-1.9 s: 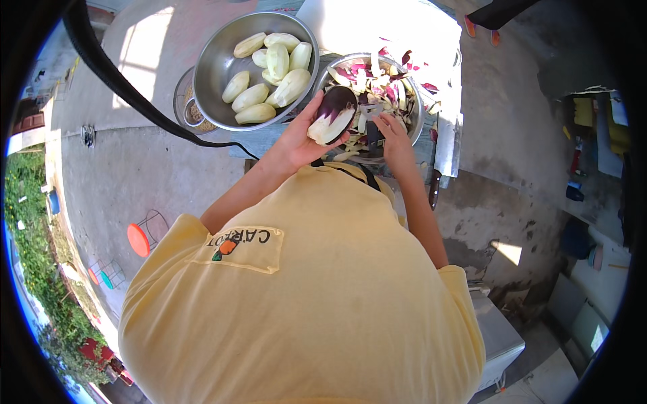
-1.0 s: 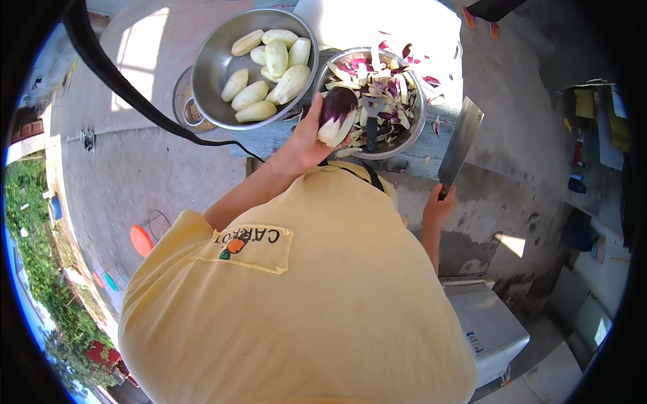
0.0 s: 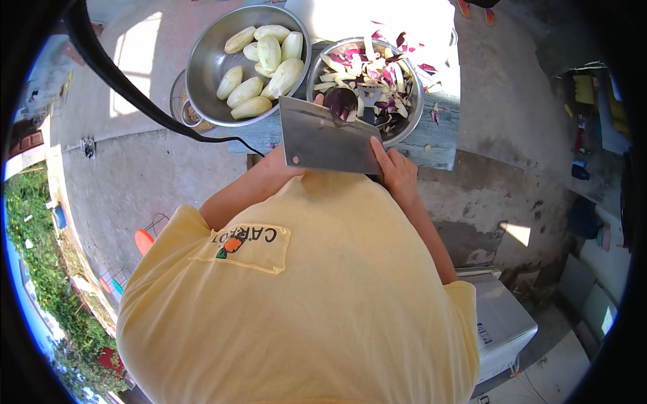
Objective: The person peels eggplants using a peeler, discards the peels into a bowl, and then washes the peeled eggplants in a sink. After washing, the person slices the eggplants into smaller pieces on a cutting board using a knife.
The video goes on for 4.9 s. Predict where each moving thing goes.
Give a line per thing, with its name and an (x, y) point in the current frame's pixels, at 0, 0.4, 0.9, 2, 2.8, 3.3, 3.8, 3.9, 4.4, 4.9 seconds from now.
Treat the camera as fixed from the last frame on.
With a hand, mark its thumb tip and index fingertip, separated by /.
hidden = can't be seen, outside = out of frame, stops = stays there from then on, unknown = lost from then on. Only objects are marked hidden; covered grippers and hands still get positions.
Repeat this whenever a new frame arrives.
eggplant: (340, 106) (327, 122) (330, 114) (333, 108) (339, 104) (337, 106) (336, 121) (334, 126) (331, 126) (328, 106)
cleaver with wooden handle: (330, 139) (347, 116) (417, 120) (437, 129) stops
black-handled peeler: (369, 107) (369, 107) (369, 107) (375, 100) (361, 109) (375, 117) (402, 89) (414, 85) (401, 82) (347, 99)
left hand: (326, 127)/(338, 107) (315, 101)/(333, 106) (316, 91)/(349, 102) (319, 84)/(341, 88) (331, 88)/(354, 93) (331, 91)/(351, 93) (331, 99)/(349, 105) (330, 100)/(350, 107) (327, 100)/(347, 110) (315, 84)/(345, 92)
right hand: (379, 159)/(373, 138) (380, 165)/(380, 142) (415, 154)/(426, 138) (375, 125)/(363, 114) (378, 94)/(379, 94) (386, 106)/(389, 85) (416, 78)/(416, 75) (427, 75)/(428, 71) (417, 73)/(417, 71) (371, 86)/(373, 81)

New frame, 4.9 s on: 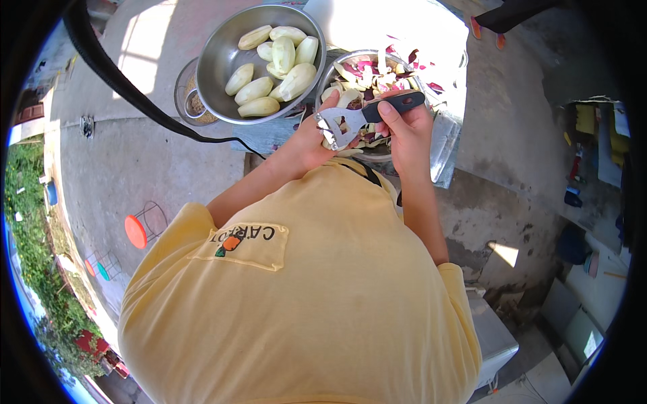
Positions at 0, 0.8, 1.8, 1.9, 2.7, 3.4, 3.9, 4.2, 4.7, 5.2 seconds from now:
eggplant: (340, 116) (337, 122) (334, 116) (340, 111) (337, 132) (334, 121) (337, 138) (335, 134) (343, 119) (340, 115)
black-handled peeler: (365, 115) (368, 108) (390, 107) (368, 116) (375, 118) (430, 106) (423, 100) (383, 108) (369, 121) (361, 128)
left hand: (329, 94)/(357, 105) (332, 94)/(353, 104) (323, 88)/(351, 96) (328, 89)/(355, 96) (338, 106)/(356, 107) (321, 95)/(352, 108) (337, 109)/(355, 119) (334, 100)/(354, 105) (335, 96)/(356, 104) (329, 96)/(353, 103)
right hand: (384, 103)/(387, 98) (387, 96)/(389, 92) (411, 96)/(411, 93) (390, 102)/(390, 96) (396, 106)/(397, 105) (441, 103)/(442, 102) (432, 93)/(434, 93) (410, 94)/(411, 94) (393, 105)/(396, 105) (383, 111)/(388, 108)

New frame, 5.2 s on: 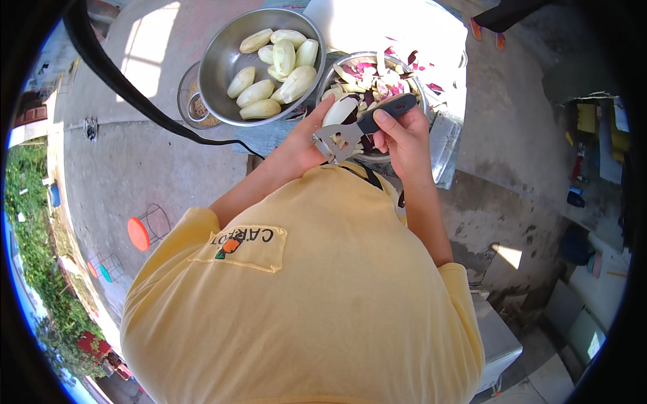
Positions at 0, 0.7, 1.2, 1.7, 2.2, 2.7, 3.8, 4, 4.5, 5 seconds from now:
eggplant: (340, 116) (345, 125) (343, 124) (337, 134) (331, 123) (266, 81) stops
black-handled peeler: (359, 127) (365, 127) (387, 126) (401, 111) (393, 104) (424, 113) (417, 152) stops
smaller steel bowl: (373, 106) (373, 106) (373, 106) (373, 106) (373, 106) (373, 106) (367, 118) (355, 129) stops
round eggplant end slice: (332, 95) (332, 95) (332, 95) (332, 95) (332, 95) (332, 95) (330, 107) (317, 119) stops
left hand: (328, 97)/(352, 103) (340, 108)/(361, 116) (337, 105)/(363, 107) (334, 107)/(352, 115) (318, 101)/(330, 103) (268, 78)/(261, 69) (322, 138)/(315, 132) (312, 150)/(305, 144) (314, 149)/(309, 148) (304, 152)/(303, 149)
right hand: (381, 110)/(386, 107) (384, 109)/(385, 108) (407, 113)/(411, 110) (422, 100)/(426, 100) (420, 95)/(422, 95) (436, 117)/(434, 114) (425, 121)/(454, 112) (419, 115)/(446, 102) (441, 108)/(444, 104) (431, 101)/(434, 88)

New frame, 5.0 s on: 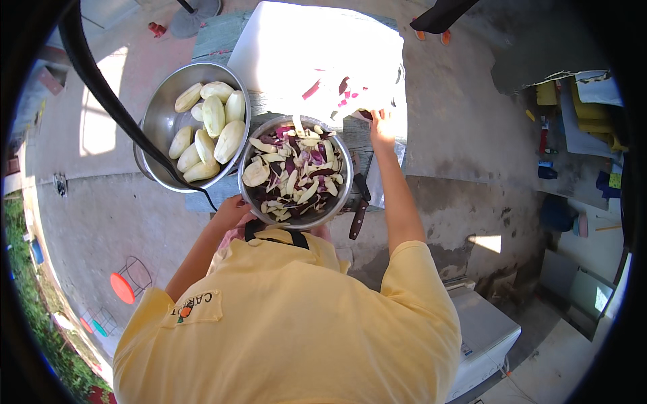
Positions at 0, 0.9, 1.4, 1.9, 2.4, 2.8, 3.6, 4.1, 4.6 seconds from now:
handful of eggplant peels: (346, 93) (346, 93) (345, 90) (344, 103) (329, 123) (310, 155) hidden hidden hidden
left hand: (249, 204)/(249, 200) (321, 101)/(321, 68) (310, 103)/(316, 72) (336, 100)/(344, 85) (325, 133)/(328, 113) (312, 132)/(313, 126) (343, 99)/(338, 95) (285, 162)/(291, 156) (256, 203)/(255, 192)
right hand: (371, 123)/(372, 109) (393, 107)/(392, 106) (353, 64)/(354, 57) (345, 115)/(354, 89) (335, 134)/(336, 112) (377, 98)/(379, 96) (387, 127)/(390, 126) (349, 127)/(351, 119) (349, 91)/(350, 89)

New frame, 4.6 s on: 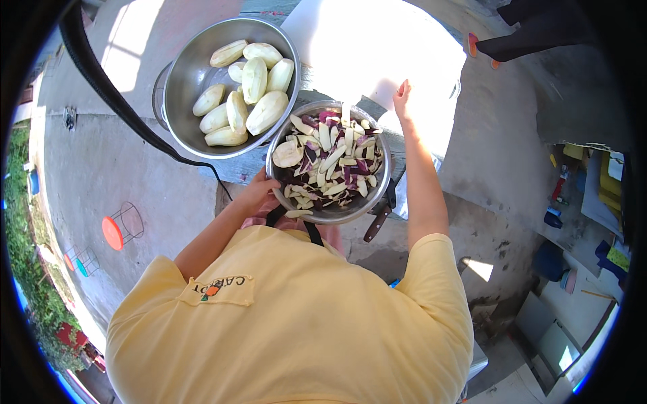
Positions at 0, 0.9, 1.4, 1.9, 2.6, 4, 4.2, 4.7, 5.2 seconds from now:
black-handled peeler: (391, 190) (398, 151) (391, 152) (391, 152) (391, 152) hidden hidden hidden hidden
smaller steel bowl: (329, 162) (279, 205) (287, 194) (287, 196) (267, 192) (164, 307) (160, 322) (156, 344) (161, 363)
round eggplant end slice: (287, 154) (245, 217) (259, 205) (263, 205) (245, 209) (178, 327) (175, 338) (170, 356) (173, 371)
small clump of eggplant peels: hidden (313, 134) (298, 133) (293, 189) hidden hidden hidden hidden hidden
left hand: (277, 184)/(276, 171) (255, 241)/(256, 231) (268, 227)/(268, 222) (273, 227)/(272, 221) (259, 227)/(259, 221) (180, 326)/(179, 322) (176, 329)/(176, 327) (164, 356)/(165, 352) (155, 374)/(161, 380)
right hand: (396, 87)/(398, 85) (396, 153)/(403, 144) (292, 137)/(289, 122) (298, 202)/(299, 181) (267, 191)/(262, 175) (159, 328)/(156, 333) (139, 321)/(133, 323) (141, 339)/(144, 336) (147, 360)/(148, 358)

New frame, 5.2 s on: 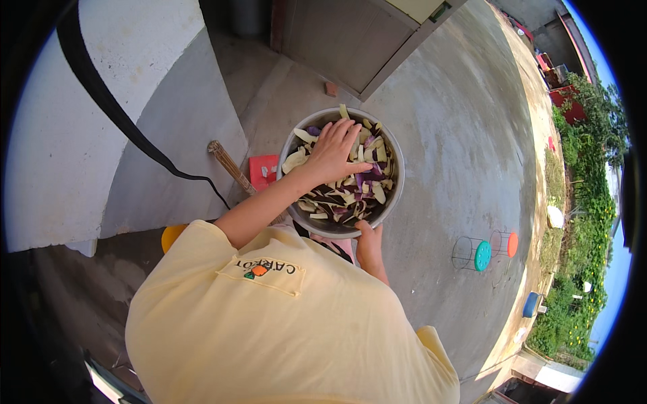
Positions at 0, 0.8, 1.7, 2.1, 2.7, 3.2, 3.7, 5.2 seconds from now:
smaller steel bowl: (341, 173) (319, 76) (200, 81) (197, 98) (193, 98) (192, 98) (187, 94) (189, 93)
round eggplant end slice: (294, 163) (289, 88) (194, 96) hidden hidden hidden hidden hidden
left hand: (358, 167)/(353, 135) (346, 77)/(322, 54) (212, 80)/(199, 79) (200, 106)/(190, 110) (194, 121)/(191, 126) (193, 93)/(183, 95) (196, 111)/(194, 115) (190, 84)/(181, 87)
right hand: (354, 229)/(359, 215) (352, 87)/(350, 82) (215, 72)/(212, 62) (211, 87)/(203, 79) (206, 87)/(198, 80) (206, 84)/(196, 79) (203, 83)/(190, 76) (203, 77)/(193, 75)

